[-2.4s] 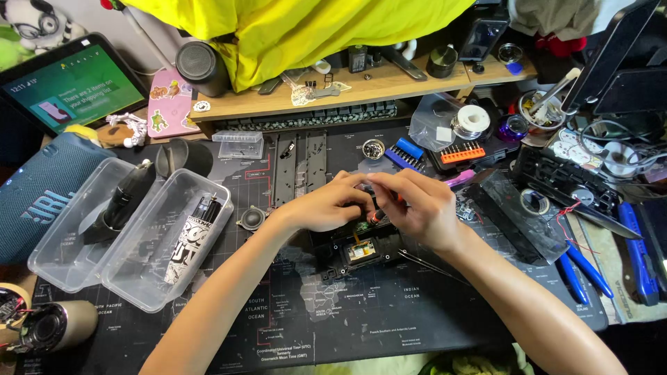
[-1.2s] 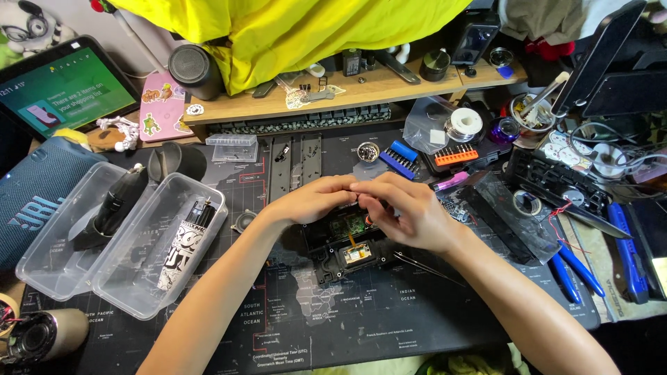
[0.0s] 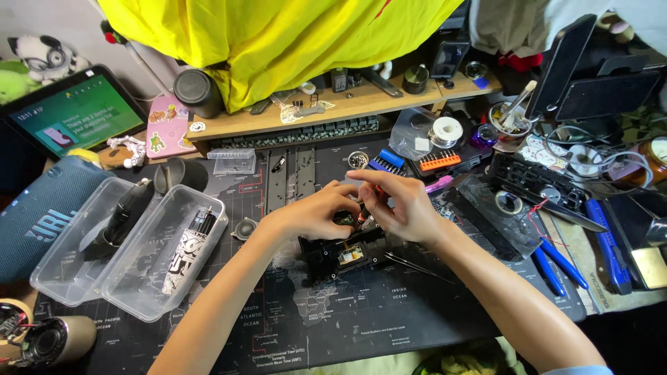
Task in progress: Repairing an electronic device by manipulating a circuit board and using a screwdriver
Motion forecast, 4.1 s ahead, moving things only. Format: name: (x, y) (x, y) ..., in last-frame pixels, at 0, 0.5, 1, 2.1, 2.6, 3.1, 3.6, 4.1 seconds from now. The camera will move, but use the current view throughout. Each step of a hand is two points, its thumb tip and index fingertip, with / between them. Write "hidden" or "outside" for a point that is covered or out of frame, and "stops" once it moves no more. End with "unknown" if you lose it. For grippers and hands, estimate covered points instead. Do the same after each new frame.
orange and black screwdriver: (373, 204) (398, 181) (413, 166) stops
left hand: (349, 232)/(354, 229) (354, 235)/(353, 235) (354, 239)/(349, 237) (273, 173)/(265, 171) (273, 173)/(268, 170) (275, 194)/(270, 194) (278, 190)/(273, 192) (278, 196)/(274, 194)
right hand: (366, 190)/(352, 176) (402, 152)/(390, 140) (415, 141)/(404, 128) stops

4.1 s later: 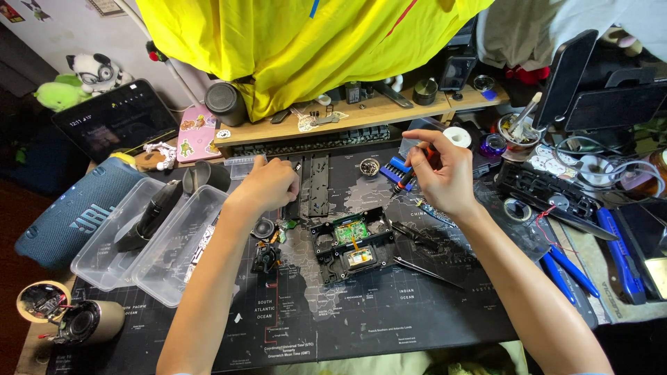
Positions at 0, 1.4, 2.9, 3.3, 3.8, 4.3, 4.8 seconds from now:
orange and black screwdriver: (413, 170) (411, 172) (381, 184) (379, 191) (374, 193) (371, 190) (369, 189)
left hand: (292, 199)/(288, 197) (291, 208)/(290, 205) (297, 203)/(294, 203) (326, 206)/(324, 204) (341, 219)/(335, 225) (340, 219)/(334, 225) (338, 217)/(329, 226)
right hand: (415, 148)/(405, 135) (414, 150)/(403, 137) (386, 169)/(382, 152) (372, 184)/(368, 162) (364, 189)/(362, 165) (357, 186)/(368, 162) (364, 188)/(373, 151)

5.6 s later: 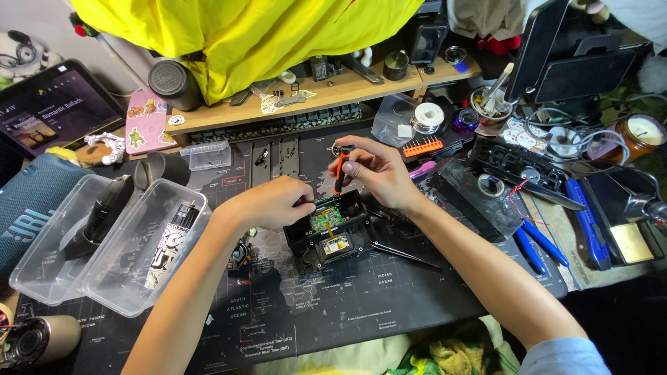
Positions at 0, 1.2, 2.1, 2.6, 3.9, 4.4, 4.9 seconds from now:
orange and black screwdriver: (341, 171) (344, 172) (339, 173) (340, 174) (339, 173) (345, 171) (362, 160)
left hand: (311, 204)/(304, 214) (312, 205)/(301, 214) (313, 205)/(305, 213) (313, 206)/(305, 214) (405, 355)/(394, 338) (308, 257)/(292, 215) (296, 236)/(284, 197)
right hand: (341, 165)/(335, 138) (338, 176)/(332, 143) (332, 181)/(331, 147) (336, 178)/(328, 148) (335, 185)/(335, 145) (335, 181)/(340, 139) (351, 162)/(372, 127)

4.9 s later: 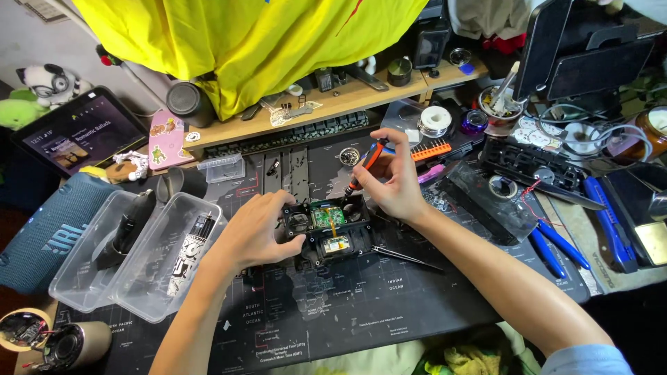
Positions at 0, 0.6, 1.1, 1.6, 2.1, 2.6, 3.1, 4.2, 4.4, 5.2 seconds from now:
orange and black screwdriver: (365, 167) (367, 175) (359, 175) (356, 173) (355, 172) (355, 174) (354, 174) (342, 182) (348, 186) (352, 185)
left hand: (304, 243)/(292, 205) (302, 244)/(293, 209) (301, 246)/(292, 212) (300, 249)/(289, 215) stops
right hand: (355, 170)/(373, 134) (354, 176)/(374, 156) (344, 181)/(361, 151) (342, 183)/(356, 146) (343, 180)/(357, 142) (344, 180)/(362, 143) (341, 182)/(359, 145) (336, 183)/(335, 153) (347, 169)/(352, 170) (365, 171)/(348, 165)

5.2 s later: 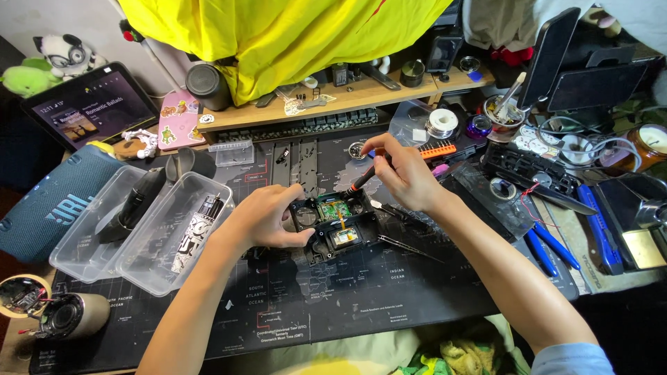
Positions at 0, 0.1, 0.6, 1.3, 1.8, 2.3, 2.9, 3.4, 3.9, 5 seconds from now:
right hand: (380, 162)/(364, 155) (379, 162)/(364, 151) (369, 167)/(357, 153) (368, 165)/(351, 149) (369, 167)/(352, 150) (367, 167)/(352, 151) (367, 163)/(355, 148) (375, 169)/(366, 157) (377, 164)/(366, 153) (374, 152)/(368, 151)

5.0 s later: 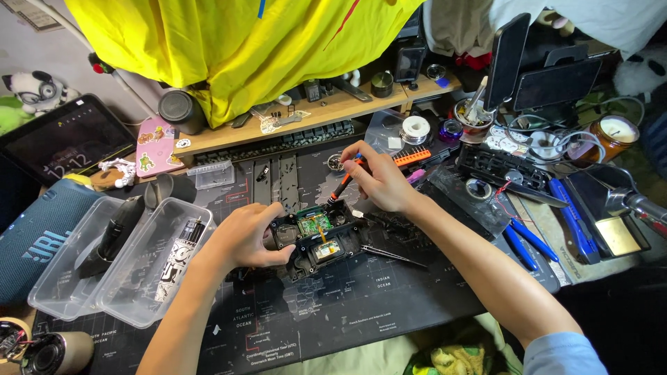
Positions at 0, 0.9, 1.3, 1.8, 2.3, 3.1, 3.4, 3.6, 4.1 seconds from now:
orange and black screwdriver: (346, 179) (346, 180) (345, 181) (346, 180) (346, 180) (347, 179) (351, 174) (348, 176) (334, 186)
left hand: (291, 251)/(279, 221) (291, 250)/(280, 220) (291, 250)/(279, 221) (291, 250)/(278, 221) (290, 250)/(278, 220) (290, 249)/(278, 220) (288, 249)/(279, 219) (291, 247)/(283, 218) (302, 225)/(297, 209)
right hand: (347, 163)/(342, 163) (351, 165)/(342, 162) (355, 167)/(343, 162) (354, 167)/(342, 160) (348, 165)/(341, 161) (349, 171)/(341, 162) (358, 162)/(351, 151) (355, 166)/(347, 155) (338, 180)/(335, 173)

